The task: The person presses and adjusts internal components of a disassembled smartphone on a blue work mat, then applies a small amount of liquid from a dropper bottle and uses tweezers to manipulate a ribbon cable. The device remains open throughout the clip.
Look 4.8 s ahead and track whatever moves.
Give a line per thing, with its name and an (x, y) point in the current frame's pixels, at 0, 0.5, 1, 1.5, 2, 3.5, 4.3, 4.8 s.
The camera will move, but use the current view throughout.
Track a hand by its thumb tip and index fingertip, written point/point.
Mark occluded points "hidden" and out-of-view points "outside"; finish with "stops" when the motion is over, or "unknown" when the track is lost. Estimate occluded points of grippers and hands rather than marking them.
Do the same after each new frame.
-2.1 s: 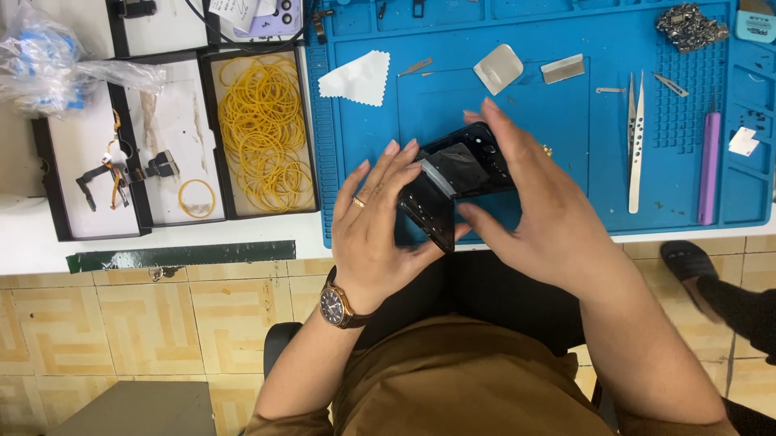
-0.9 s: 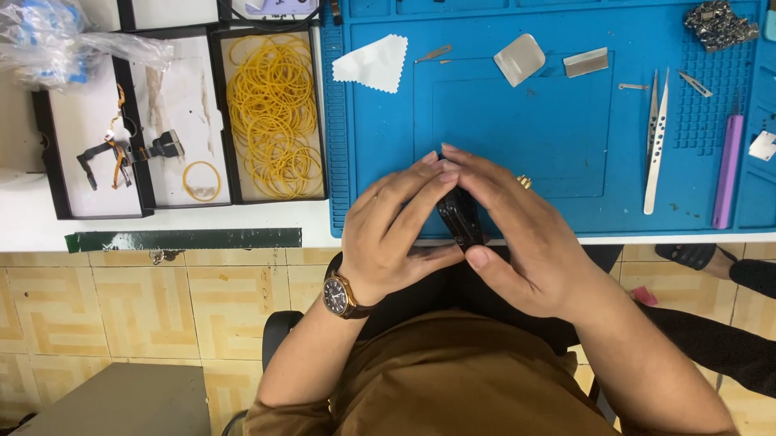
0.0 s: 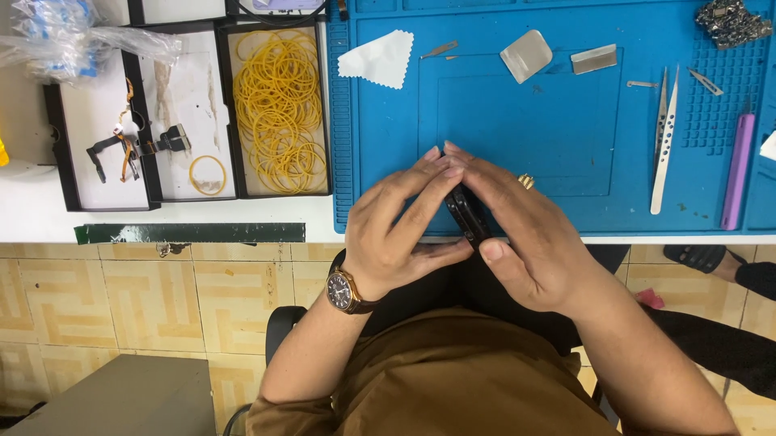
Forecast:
black foldable smartphone: (466, 211) (474, 188) (484, 177) (464, 195) (456, 192) (454, 206) (461, 213) (463, 242)
left hand: (479, 237)/(455, 172) (486, 237)/(446, 167) (488, 228)/(448, 158) (477, 237)/(447, 155) (475, 224)/(442, 154) (415, 216)/(404, 166) (403, 185)/(479, 148) (405, 186)/(508, 183)
right hand: (486, 246)/(456, 168) (532, 198)/(501, 141) (568, 184)/(550, 148) (530, 242)/(499, 185) (472, 224)/(470, 161) (524, 212)/(527, 194) (522, 241)/(513, 243) (504, 355)/(535, 168)

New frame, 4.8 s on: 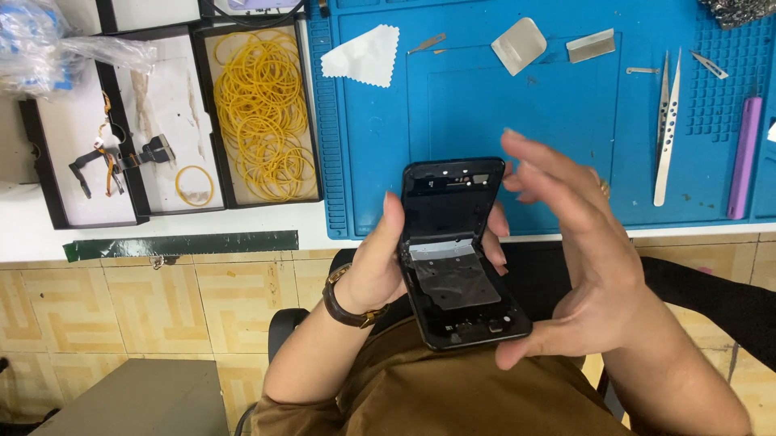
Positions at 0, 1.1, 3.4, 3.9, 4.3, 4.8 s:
black foldable smartphone: (453, 252) (471, 257) (474, 173) (463, 163) stops
left hand: (390, 196)/(500, 185) (416, 197)/(519, 199) (494, 219)/(498, 160) (466, 196)/(460, 134) (457, 184)/(441, 139) (461, 188)/(443, 134)
right hand: (500, 370)/(526, 174) (547, 365)/(526, 160) unknown

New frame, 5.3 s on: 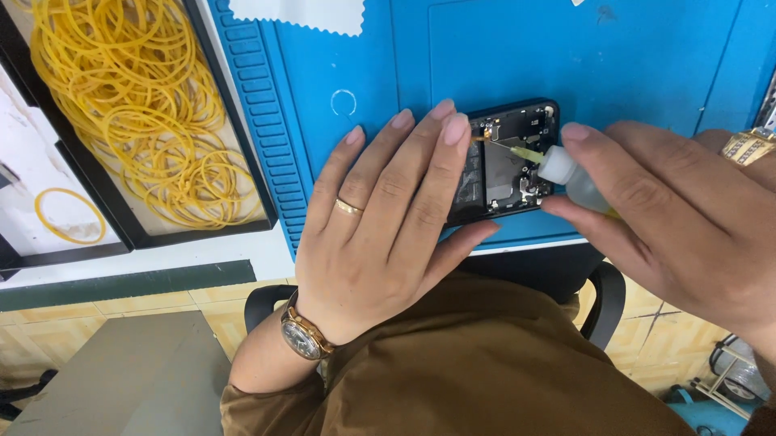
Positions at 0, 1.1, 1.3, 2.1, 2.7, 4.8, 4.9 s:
black foldable smartphone: (500, 163) (520, 193) (521, 194) (521, 196) (510, 190) (510, 199) (506, 202)
small needle-tip dropper bottle: (584, 182) (640, 208) (636, 207) (660, 207) (627, 214) hidden hidden
left hand: (502, 221)/(456, 133) (497, 237)/(497, 178) (498, 236)/(495, 181) (498, 238)/(497, 190) (505, 237)/(495, 182) (517, 258)/(523, 163) (514, 259)/(522, 167)
right hand: (546, 216)/(572, 130) (612, 255)/(626, 155) (610, 256)/(625, 147) (637, 259)/(661, 149) (591, 260)/(625, 163) outside outside

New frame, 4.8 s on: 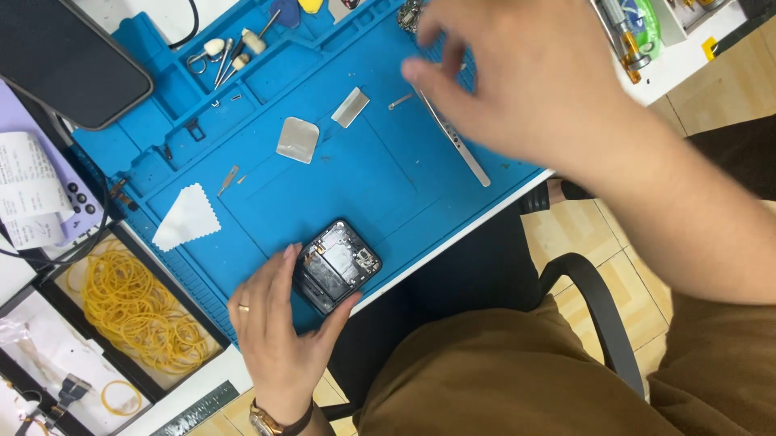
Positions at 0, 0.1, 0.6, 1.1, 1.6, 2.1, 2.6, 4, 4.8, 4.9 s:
black foldable smartphone: (336, 266) (333, 269) (331, 269) (332, 263) (334, 265) (366, 282) (360, 277) (346, 268) (345, 281) (344, 282)
silver metal tweezers: (451, 133) (451, 133) (450, 114) (468, 173) (449, 190) (467, 286) (489, 261) (488, 307) (462, 367) (461, 378)
left hand: (355, 298)/(290, 254) (353, 300)/(288, 257) (365, 303)/(316, 264) (363, 293)/(315, 261) (356, 291)/(314, 265) (369, 305)/(335, 277) (365, 319)/(319, 272) (374, 332)/(376, 327) (349, 361)/(346, 358) (340, 367)/(340, 365)
right hand: (411, 88)/(436, 60) (422, 109)/(444, 88) (471, 124)/(472, 113) (482, 192)/(458, 154) (439, 196)/(435, 169) (438, 272)/(419, 276) (429, 274)/(424, 265) (436, 346)/(430, 316) (427, 394)/(412, 368) (427, 395)/(411, 375)

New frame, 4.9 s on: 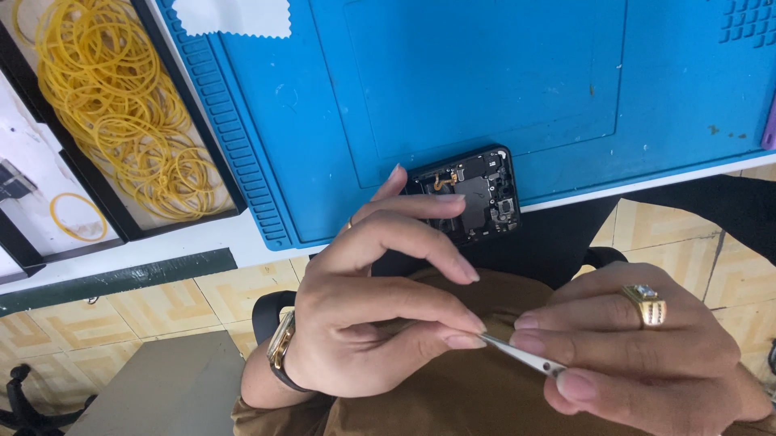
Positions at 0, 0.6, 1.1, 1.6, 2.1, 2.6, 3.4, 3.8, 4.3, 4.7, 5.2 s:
black foldable smartphone: (466, 196) (456, 196) (456, 196) (465, 214) (462, 211) (461, 211) (463, 211) (462, 212) (464, 216) (464, 216) (446, 217)
silver metal tweezers: (577, 379) (549, 397) (599, 280) (613, 264) (583, 240) (579, 244) (587, 242) (587, 241) (568, 235) (604, 262) (555, 258)
left hand: (473, 329)/(471, 325) (458, 367)/(456, 351) (435, 365)/(402, 287) (450, 246)/(440, 165) (444, 245)/(446, 166) (443, 242)/(446, 164) (446, 249)/(448, 164) (446, 244)/(449, 165) (453, 252)/(449, 166) (411, 215)/(449, 171) (412, 211)/(424, 204)
right hand: (553, 396)/(565, 375) (525, 417)/(537, 395) (556, 286)/(583, 250) (585, 264)/(584, 233) (564, 244)/(559, 224) (545, 249)/(550, 229) (549, 249)/(547, 224) (549, 243)/(549, 220) (552, 235)/(553, 218) (579, 266)/(581, 237) (521, 262)/(538, 242)

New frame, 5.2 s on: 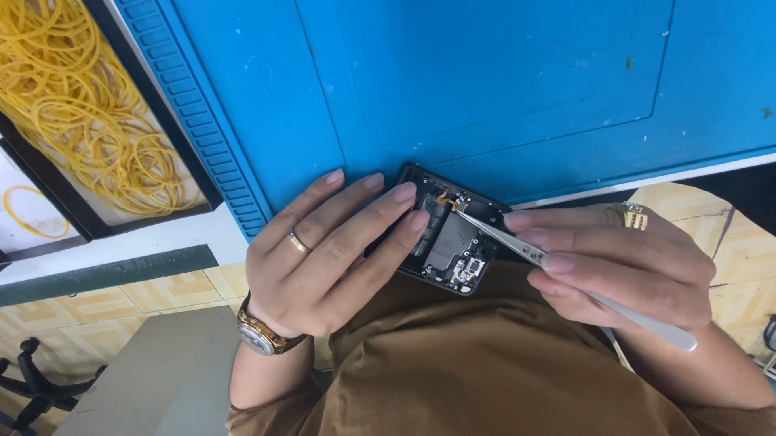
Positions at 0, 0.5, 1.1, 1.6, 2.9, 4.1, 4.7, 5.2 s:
silver metal tweezers: (572, 279) (570, 280) (580, 282) (587, 282) (580, 282) (572, 287) (576, 274) (582, 260)
right hand: (531, 279)/(554, 260) (526, 275)/(539, 261) (529, 270)/(530, 254) (540, 284)/(546, 257) (536, 275)/(539, 254) (526, 278)/(538, 261) (531, 272)/(541, 247) (549, 266)/(544, 232)

